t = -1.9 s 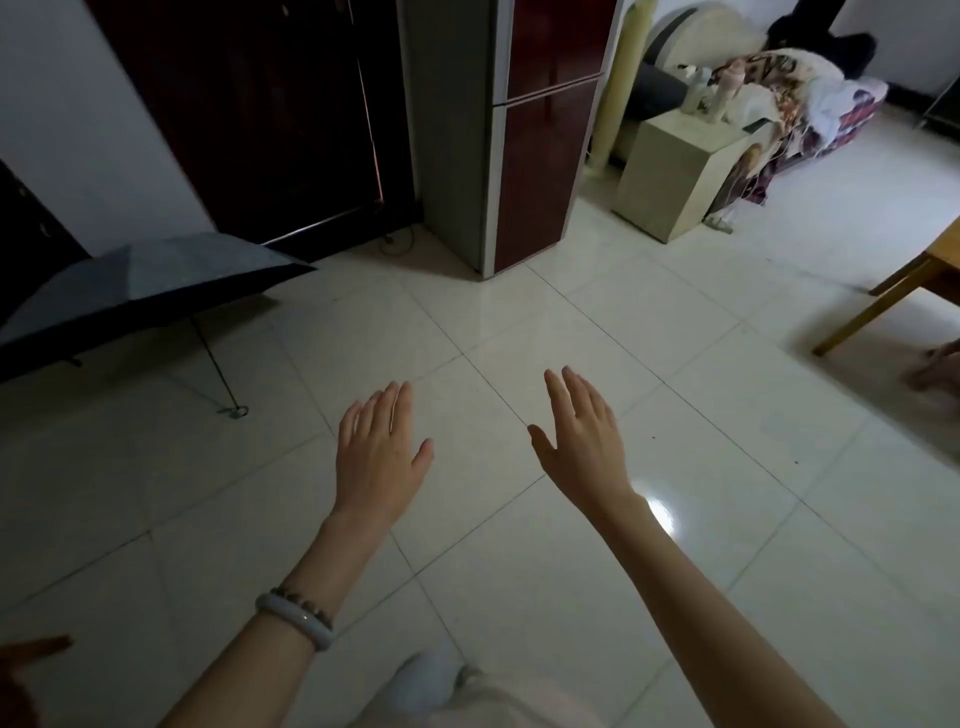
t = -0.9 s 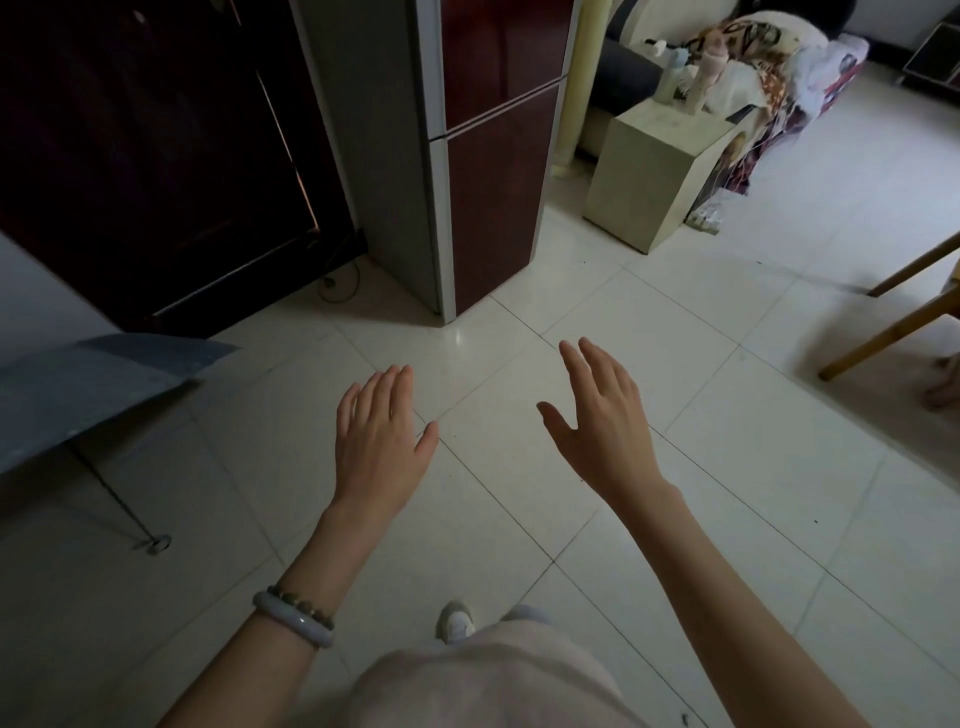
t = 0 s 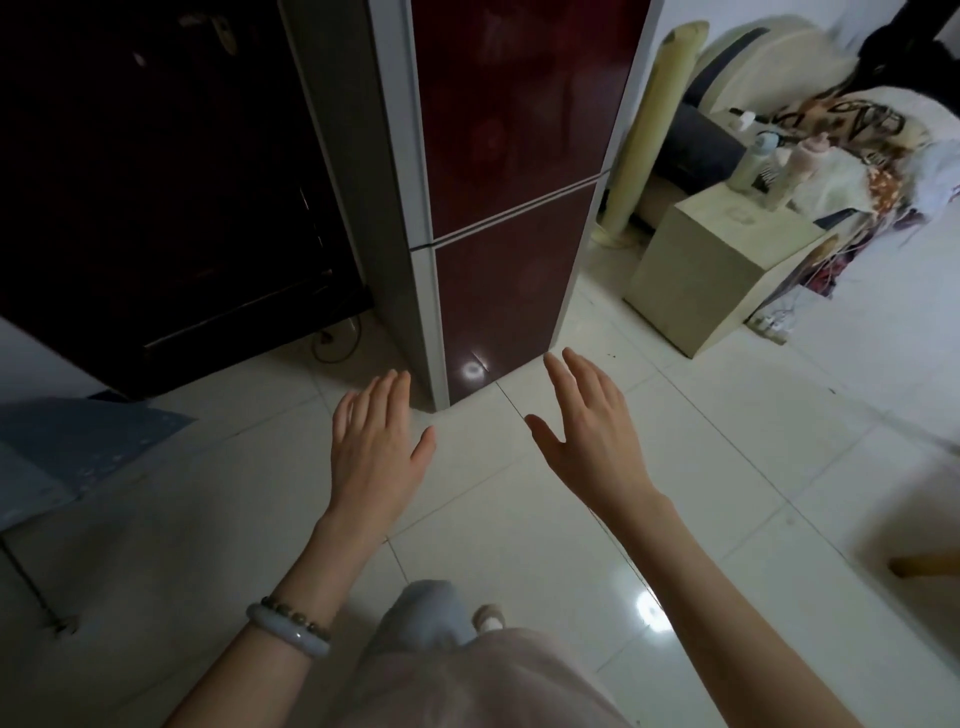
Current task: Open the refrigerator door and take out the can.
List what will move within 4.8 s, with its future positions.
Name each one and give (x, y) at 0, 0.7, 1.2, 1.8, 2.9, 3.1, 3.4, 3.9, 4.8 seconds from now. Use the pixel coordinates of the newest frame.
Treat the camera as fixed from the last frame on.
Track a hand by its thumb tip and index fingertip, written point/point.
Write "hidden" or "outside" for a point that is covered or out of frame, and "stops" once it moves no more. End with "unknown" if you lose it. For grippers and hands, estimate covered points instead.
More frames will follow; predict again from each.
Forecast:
dark red upper refrigerator door: (522, 105) (522, 105) (522, 105) outside outside outside outside outside outside
left hand: (424, 432)/(394, 378) (429, 230)/(402, 193) (411, 183)/(381, 149) (400, 41)/(374, 19) (480, 101)/(469, 90) (539, 125)/(530, 107) (648, 160)/(660, 120) (751, 175)/(748, 126) (911, 50)/outside
right hand: (533, 426)/(554, 363) (496, 222)/(501, 174) (467, 154)/(464, 109) (419, 32)/outside (497, 113)/(511, 31) (546, 137)/(579, 40) (642, 168)/(705, 60) (818, 165)/(861, 97) outside

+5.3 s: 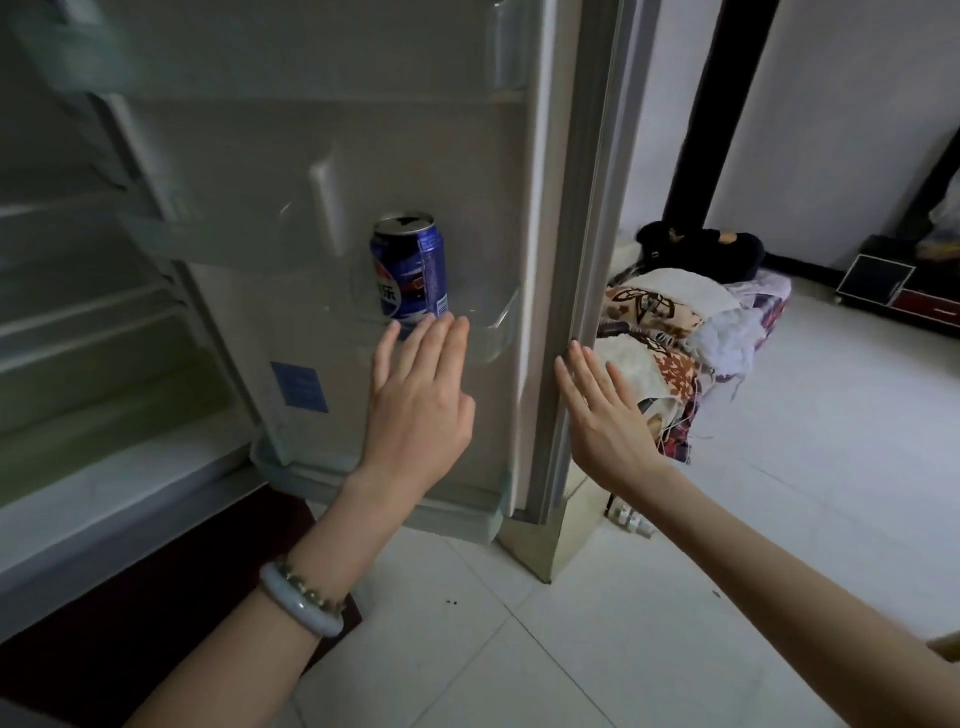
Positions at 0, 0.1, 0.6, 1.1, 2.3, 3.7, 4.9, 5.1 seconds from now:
dark red upper refrigerator door: (375, 248) (381, 241) (375, 232) (383, 228) (383, 210) (383, 210) (360, 231) (364, 232)
blue Pepsi can: (410, 269) (410, 269) (410, 269) (410, 269) (415, 262) (387, 351) (427, 400) (427, 407)
left hand: (451, 388)/(453, 322) (468, 375)/(467, 312) (501, 336)/(498, 273) (513, 318)/(509, 252) (483, 243)/(439, 218) (543, 315)/(464, 286) (647, 331)/(583, 318) (649, 338)/(578, 323)
right hand: (587, 418)/(564, 355) (591, 402)/(566, 342) (582, 348)/(566, 302) (575, 334)/(561, 287) (493, 242)/(477, 231) (548, 320)/(511, 271) (598, 286)/(587, 229) (599, 293)/(589, 232)

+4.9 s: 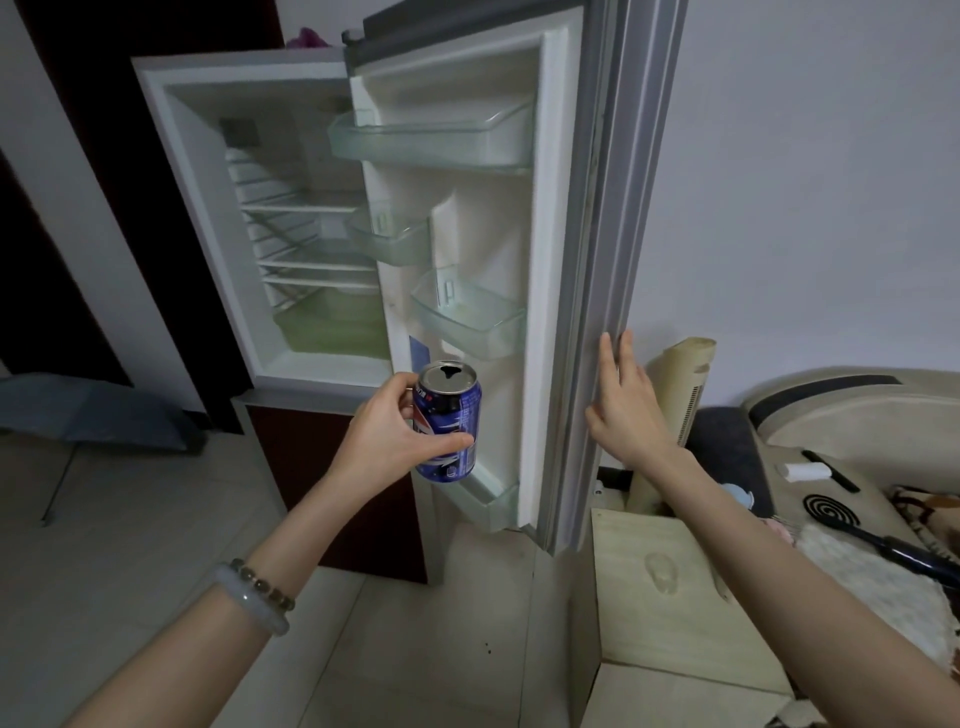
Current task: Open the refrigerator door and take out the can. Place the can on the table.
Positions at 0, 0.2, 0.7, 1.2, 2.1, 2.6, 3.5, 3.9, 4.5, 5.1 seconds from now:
dark red upper refrigerator door: (487, 270) (486, 272) (444, 290) (326, 295) (182, 264) (177, 242) (190, 215) (193, 214) (178, 212) (164, 238)
blue Pepsi can: (447, 420) (443, 427) (405, 469) (214, 502) outside (12, 336) (119, 276) (137, 273) (148, 276) (124, 318)
left hand: (473, 442)/(438, 393) (470, 450)/(434, 395) (435, 495)/(395, 439) (246, 522)/(196, 474) outside (12, 346)/(6, 315) (109, 284)/(124, 263) (125, 281)/(142, 261) (135, 284)/(155, 265) (100, 331)/(129, 306)
right hand: (597, 403)/(610, 334) (582, 408)/(602, 338) (531, 457)/(503, 392) (327, 457)/(289, 412) (79, 381)/(59, 350) (90, 329)/(81, 312) (151, 273)/(160, 267) (183, 276)/(169, 258) (171, 285)/(173, 265) (116, 350)/(140, 348)

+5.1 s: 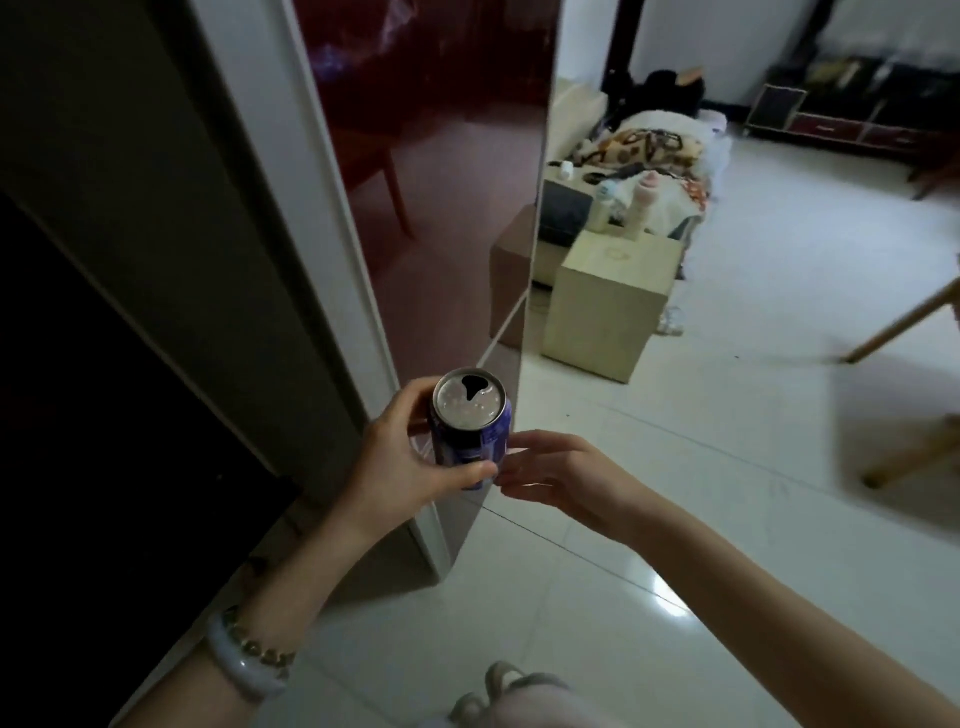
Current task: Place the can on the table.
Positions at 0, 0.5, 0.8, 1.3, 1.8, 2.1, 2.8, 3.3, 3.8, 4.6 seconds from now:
blue Pepsi can: (470, 425) (745, 582) outside outside outside outside outside outside outside outside
left hand: (496, 477)/(465, 390) (742, 650)/(746, 529) outside outside outside outside outside outside outside outside
right hand: (515, 475)/(493, 448) (761, 616)/(723, 595) outside outside outside outside outside outside outside outside

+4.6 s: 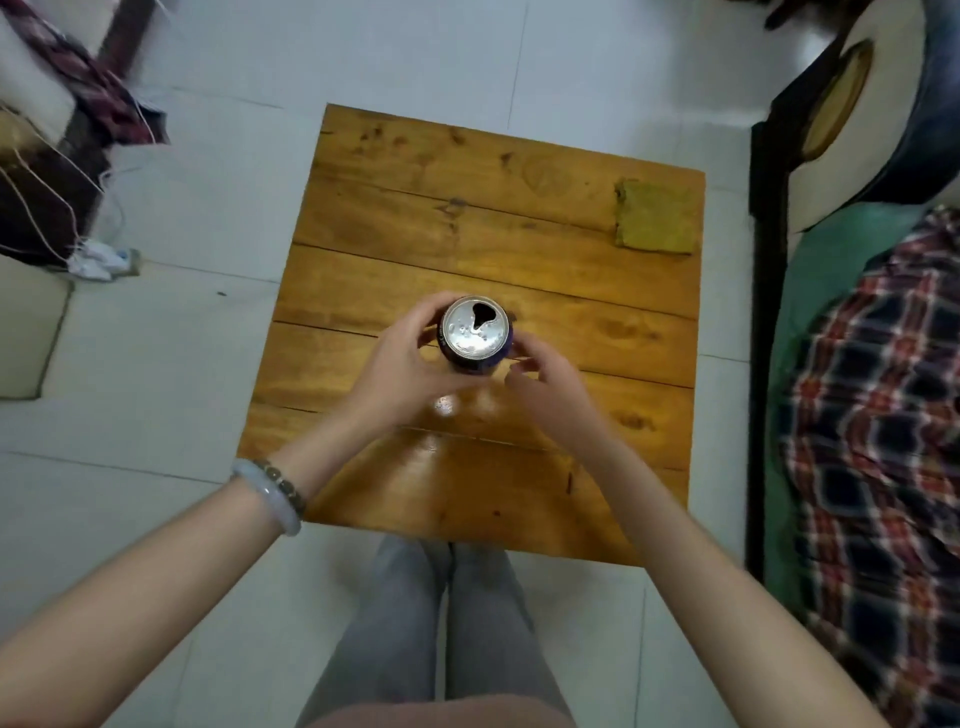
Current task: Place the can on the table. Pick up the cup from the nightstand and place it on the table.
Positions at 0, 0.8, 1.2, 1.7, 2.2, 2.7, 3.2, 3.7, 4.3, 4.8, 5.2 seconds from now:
left hand: (493, 378)/(477, 295) (489, 377)/(479, 324) (432, 365)/(408, 306) (203, 411)/(98, 324) outside unknown
right hand: (498, 369)/(486, 332) (505, 379)/(496, 346) (518, 360)/(510, 317) (294, 364)/(239, 280) outside outside outside outside outside outside outside

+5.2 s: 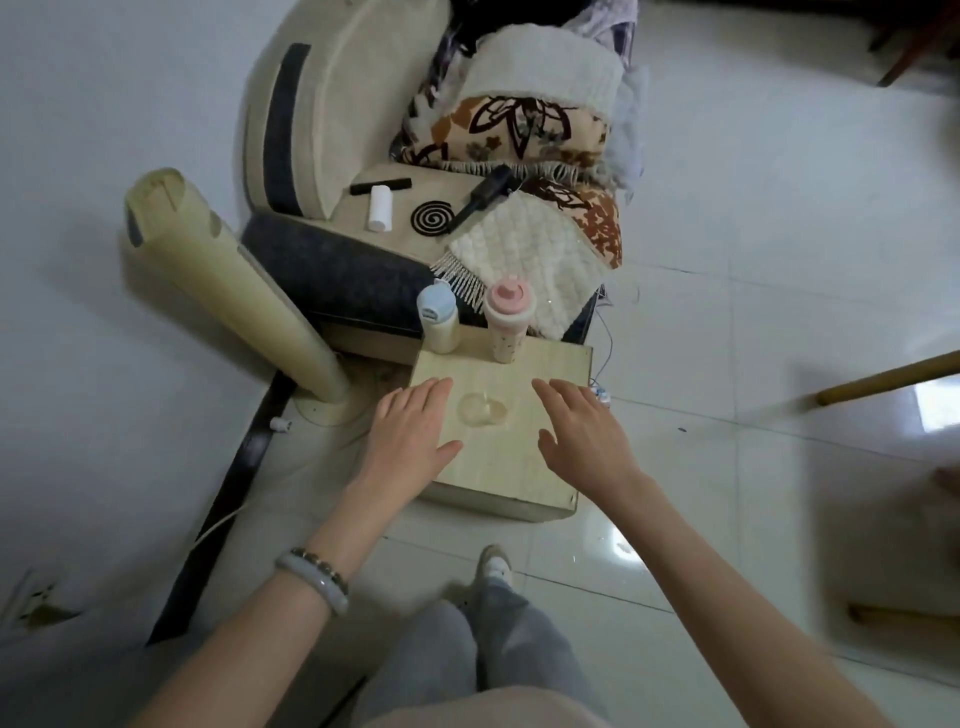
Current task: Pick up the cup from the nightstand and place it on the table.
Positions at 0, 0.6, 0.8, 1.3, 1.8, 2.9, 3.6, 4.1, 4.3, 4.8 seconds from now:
clear plastic cup: (478, 408) (478, 408) (478, 408) (498, 408) (502, 375) outside outside outside outside outside
left hand: (462, 439)/(445, 375) (482, 416)/(468, 371) (495, 431)/(480, 385) (506, 422)/(487, 392) (503, 400)/(494, 354) outside outside outside outside unknown
right hand: (551, 428)/(538, 377) (523, 418)/(526, 387) (518, 421)/(521, 394) (509, 421)/(508, 400) (525, 405)/(523, 368) outside outside outside outside outside

